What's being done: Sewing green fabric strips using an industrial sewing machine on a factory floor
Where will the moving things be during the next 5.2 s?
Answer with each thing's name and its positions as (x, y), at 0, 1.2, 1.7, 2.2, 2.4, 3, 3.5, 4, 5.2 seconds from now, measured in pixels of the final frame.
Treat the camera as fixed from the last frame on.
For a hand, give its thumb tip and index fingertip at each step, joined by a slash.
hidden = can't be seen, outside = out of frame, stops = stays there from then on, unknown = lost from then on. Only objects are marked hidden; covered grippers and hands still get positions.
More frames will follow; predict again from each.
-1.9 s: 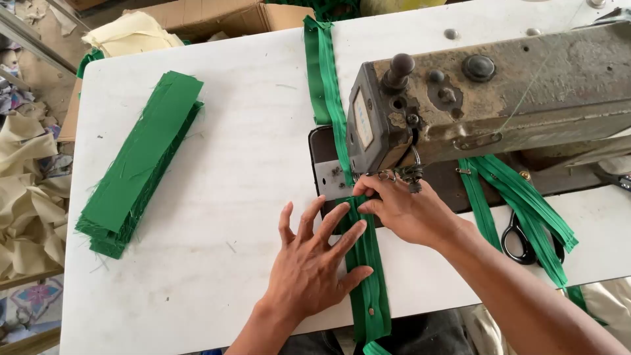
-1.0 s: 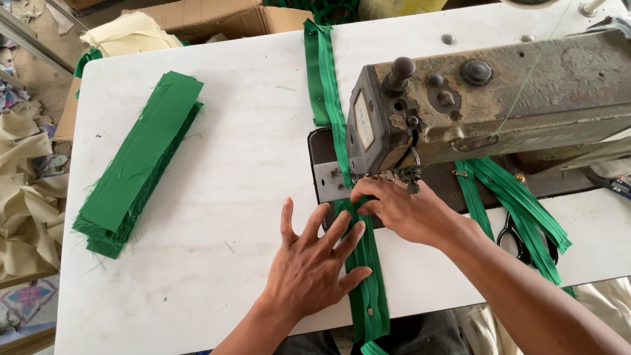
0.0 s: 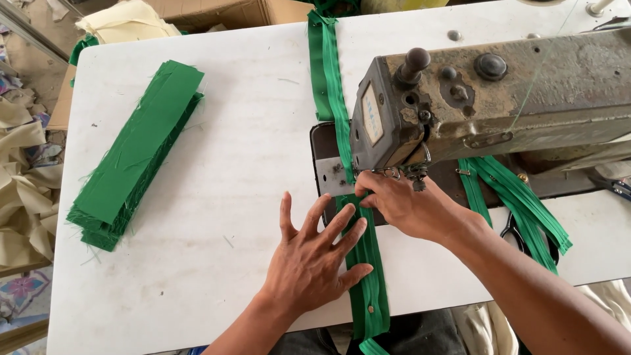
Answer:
left hand: (373, 268)/(362, 223) (375, 268)/(362, 222) (374, 268)/(363, 220) (370, 258)/(367, 219) (373, 253)/(365, 221) (382, 258)/(370, 218) stops
right hand: (387, 201)/(366, 205) (377, 215)/(372, 204) (379, 215)/(374, 206) (374, 223)/(369, 204) (378, 231)/(367, 202) (377, 233)/(367, 210) (374, 203)/(365, 188) (364, 205)/(349, 189) (374, 197)/(361, 204)

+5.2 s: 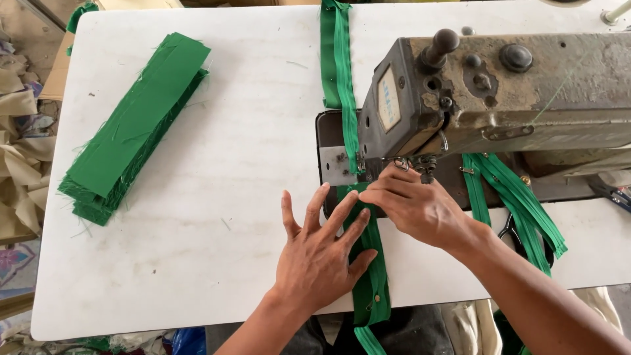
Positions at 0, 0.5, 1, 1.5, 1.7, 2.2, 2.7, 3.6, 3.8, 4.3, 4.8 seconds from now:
right hand: (378, 189)/(364, 195) (381, 203)/(373, 203) (389, 194)/(368, 197) (398, 183)/(394, 160) (397, 196)/(385, 178) (386, 214)/(375, 199) (378, 225)/(369, 200) (374, 194)/(370, 196) (370, 194)/(376, 198) (380, 173)/(382, 182) (380, 178)/(383, 185)

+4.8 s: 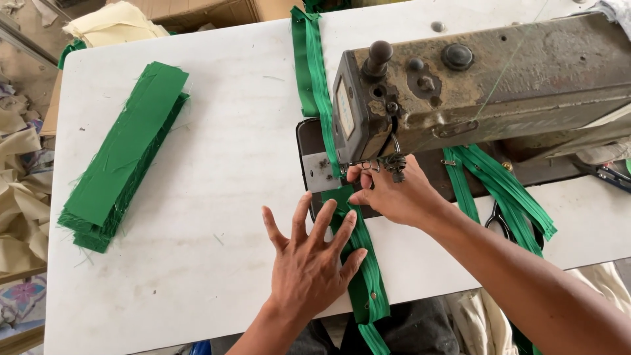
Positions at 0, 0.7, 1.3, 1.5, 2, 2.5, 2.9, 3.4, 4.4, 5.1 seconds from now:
green zipper with fabric strip: (362, 247) (360, 247) (365, 261) (365, 262) (365, 263) (365, 265) (365, 266) (365, 267) (365, 262) (358, 252)
left hand: (365, 250)/(353, 218) (366, 250)/(352, 219) (365, 248)/(352, 220) (365, 249)/(352, 218) (365, 250)/(354, 219) (367, 250)/(354, 213) (367, 250)/(354, 215) (366, 251)/(356, 212) (367, 247)/(349, 205) (359, 225)/(343, 185)
right hand: (359, 182)/(362, 189) (354, 198)/(352, 194) (360, 197)/(353, 205) (363, 202)/(352, 206) (365, 219)/(350, 210) (373, 225)/(357, 214) (372, 228)/(357, 214) (361, 233)/(359, 214) (359, 231)/(356, 207) (350, 212)/(345, 185)

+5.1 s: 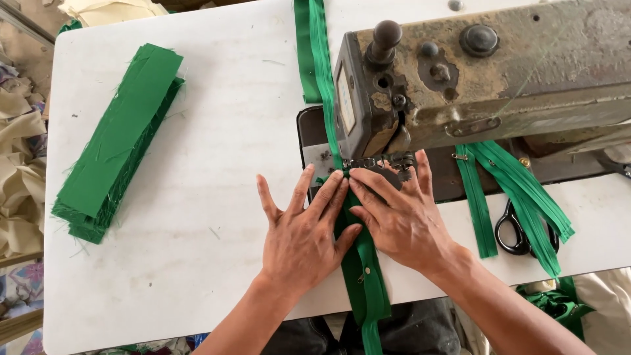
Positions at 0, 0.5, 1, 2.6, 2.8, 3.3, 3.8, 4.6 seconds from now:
left hand: (363, 224)/(347, 180) (361, 219)/(345, 175) (360, 214)/(345, 170) (361, 218)/(353, 189) (362, 221)/(354, 191) (359, 218)/(352, 189) (356, 214)/(350, 183) (350, 214)/(352, 189)
right hand: (353, 208)/(349, 180) (354, 202)/(351, 174) (356, 197)/(353, 167) (566, 194)/(608, 165) (568, 193)/(615, 164) (567, 196)/outside (566, 195)/(630, 161) (438, 246)/(446, 243)

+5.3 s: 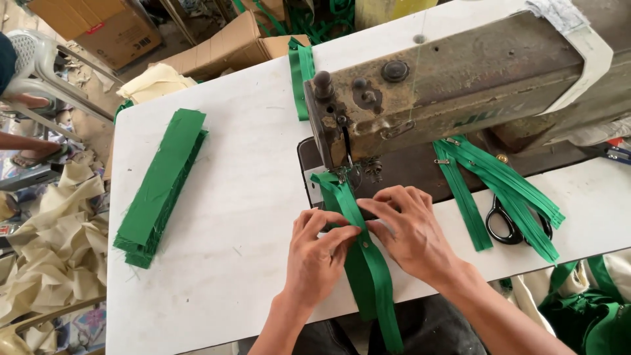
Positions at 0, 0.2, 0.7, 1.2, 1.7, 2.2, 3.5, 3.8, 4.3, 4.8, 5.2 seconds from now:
green zipper with fabric strip: (364, 248) (364, 248) (356, 247) (351, 242) (348, 239) (346, 224) (347, 209) (347, 203) (351, 197) stops
left hand: (354, 232)/(359, 231) (351, 233)/(346, 220) (349, 245)/(336, 198) (348, 244)/(339, 198) (346, 240)/(337, 195) (340, 223)/(332, 183) (341, 225)/(340, 192) (345, 231)/(342, 194) (347, 212)/(348, 210) (340, 213)/(341, 216) (348, 211)/(345, 211)
right hand: (369, 222)/(360, 205) (366, 220)/(357, 215) (363, 227)/(354, 221) (359, 228)/(352, 222) (359, 231)/(348, 216) (354, 216)/(347, 209) (368, 224)/(357, 207) (366, 218)/(359, 205) (370, 200)/(366, 187) (370, 201)/(360, 186) (386, 202)/(363, 193)

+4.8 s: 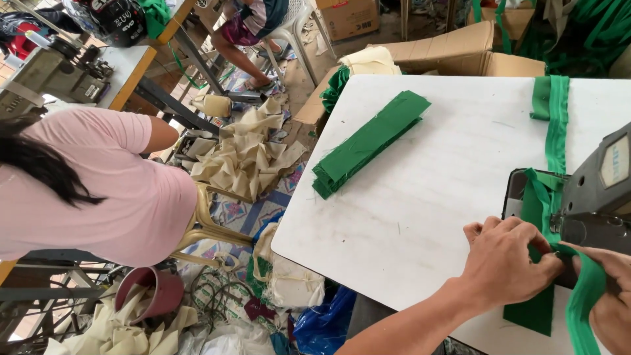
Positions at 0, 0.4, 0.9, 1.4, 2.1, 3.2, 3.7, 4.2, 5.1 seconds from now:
green zipper with fabric strip: (556, 251) (554, 250) (549, 254) (534, 258) (544, 260) (552, 246) (553, 255) (552, 254) (535, 251)
left hand: (554, 256)/(541, 260) (557, 259)/(544, 258) (539, 260)/(536, 263) (525, 262)/(520, 261) (535, 261)/(526, 260) (534, 260)/(539, 258) (552, 261)/(540, 261) (545, 261)/(538, 261) (535, 253)/(527, 254)
right hand: (574, 266)/(566, 244) (594, 278)/(567, 253) (575, 282)/(559, 262) (554, 286)/(538, 270) (561, 288)/(551, 274) unknown

